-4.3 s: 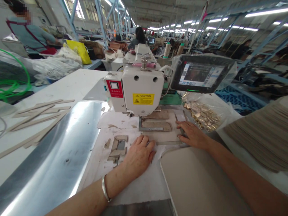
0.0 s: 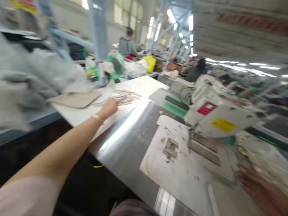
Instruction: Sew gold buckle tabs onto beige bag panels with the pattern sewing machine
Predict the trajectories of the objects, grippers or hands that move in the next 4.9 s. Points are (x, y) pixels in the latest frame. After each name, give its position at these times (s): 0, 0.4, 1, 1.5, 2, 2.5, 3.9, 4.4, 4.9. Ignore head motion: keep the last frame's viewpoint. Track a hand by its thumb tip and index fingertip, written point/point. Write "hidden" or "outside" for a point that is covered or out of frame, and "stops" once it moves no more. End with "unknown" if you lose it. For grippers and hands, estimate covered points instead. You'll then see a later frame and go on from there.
narrow beige strap tab: hidden hidden (229, 167) (215, 152) (209, 147) (208, 148) (211, 149) stops
gold buckle: hidden (234, 163) (236, 169) (227, 159) hidden hidden (223, 156) stops

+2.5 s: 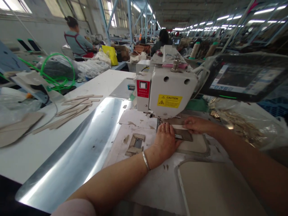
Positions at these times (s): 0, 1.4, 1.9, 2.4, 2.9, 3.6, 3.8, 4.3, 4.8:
narrow beige strap tab: (179, 127) (181, 128) (180, 127) (181, 127) (181, 126) (178, 128) (177, 128) (178, 127) (172, 126)
gold buckle: hidden (194, 129) (192, 130) (194, 130) (192, 129) (192, 129) (191, 129) (192, 130) (185, 128)
left hand: (181, 141)/(171, 126) (179, 139)/(171, 126) (179, 138)/(171, 127) (179, 138)/(171, 127) (178, 138)/(171, 126) (174, 140)/(171, 131) (170, 138)/(167, 130) (169, 136)/(162, 129) (163, 134)/(155, 128)
right hand: (181, 127)/(187, 129) (189, 128)/(193, 125) (189, 129)/(193, 127) (189, 129)/(193, 127) (189, 130)/(192, 129) (189, 129)/(192, 130) (189, 129)/(192, 130) (190, 130)/(193, 130) (185, 128)/(187, 131)

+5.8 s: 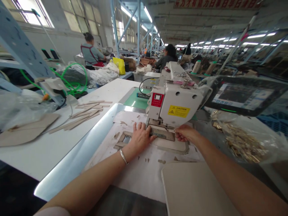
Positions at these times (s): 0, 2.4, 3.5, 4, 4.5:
beige bag panel: (194, 190) outside (222, 157) hidden hidden
left hand: (155, 136)/(150, 129) (208, 195)/(209, 197) (210, 204)/(208, 182) (192, 180)/(181, 157) (190, 176)/(180, 156)

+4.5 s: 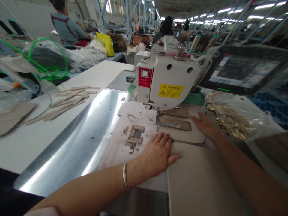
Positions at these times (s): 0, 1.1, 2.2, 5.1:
beige bag panel: hidden (190, 136) (209, 132) (209, 132)
left hand: (180, 157)/(171, 140) (180, 155)/(173, 143) (176, 153)/(172, 145) (47, 115)/(41, 117)

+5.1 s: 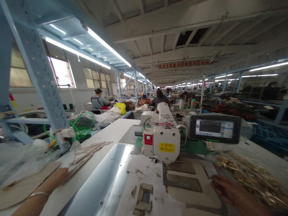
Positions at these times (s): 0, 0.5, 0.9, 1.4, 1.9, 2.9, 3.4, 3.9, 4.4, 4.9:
narrow beige strap tab: hidden hidden hidden (198, 185) (200, 187) (187, 174) stops
gold buckle: (212, 181) (211, 183) (211, 183) (205, 184) (204, 189) (200, 180) (198, 176) stops
right hand: (213, 178)/(212, 177) (210, 181)/(208, 182) (209, 181)/(207, 181) (205, 188)/(201, 186) (204, 192)/(199, 188) (189, 173)/(195, 178) (191, 176)/(201, 178) (193, 176)/(202, 177) (197, 173)/(199, 173) (196, 175)/(200, 172)

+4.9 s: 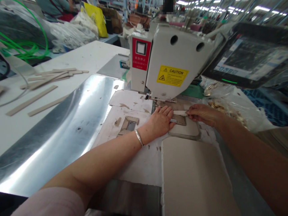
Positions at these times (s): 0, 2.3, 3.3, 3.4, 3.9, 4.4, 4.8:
narrow beige strap tab: (178, 113) (182, 115) (172, 112) (173, 112) (165, 111) (151, 107) (148, 104)
gold buckle: (187, 113) (186, 116) (185, 115) (187, 115) (180, 114) (166, 110) (162, 107)
left hand: (175, 122)/(173, 111) (184, 124)/(184, 117) (160, 119)/(157, 112) (160, 118)/(156, 111) (155, 119)/(150, 111) (140, 115)/(134, 108) (138, 112)/(132, 104)
right hand: (183, 114)/(189, 112) (182, 115)/(185, 117) (185, 114)/(187, 117) (185, 115)/(187, 117) (179, 114)/(182, 116) (165, 112)/(165, 113) (161, 108)/(162, 110)

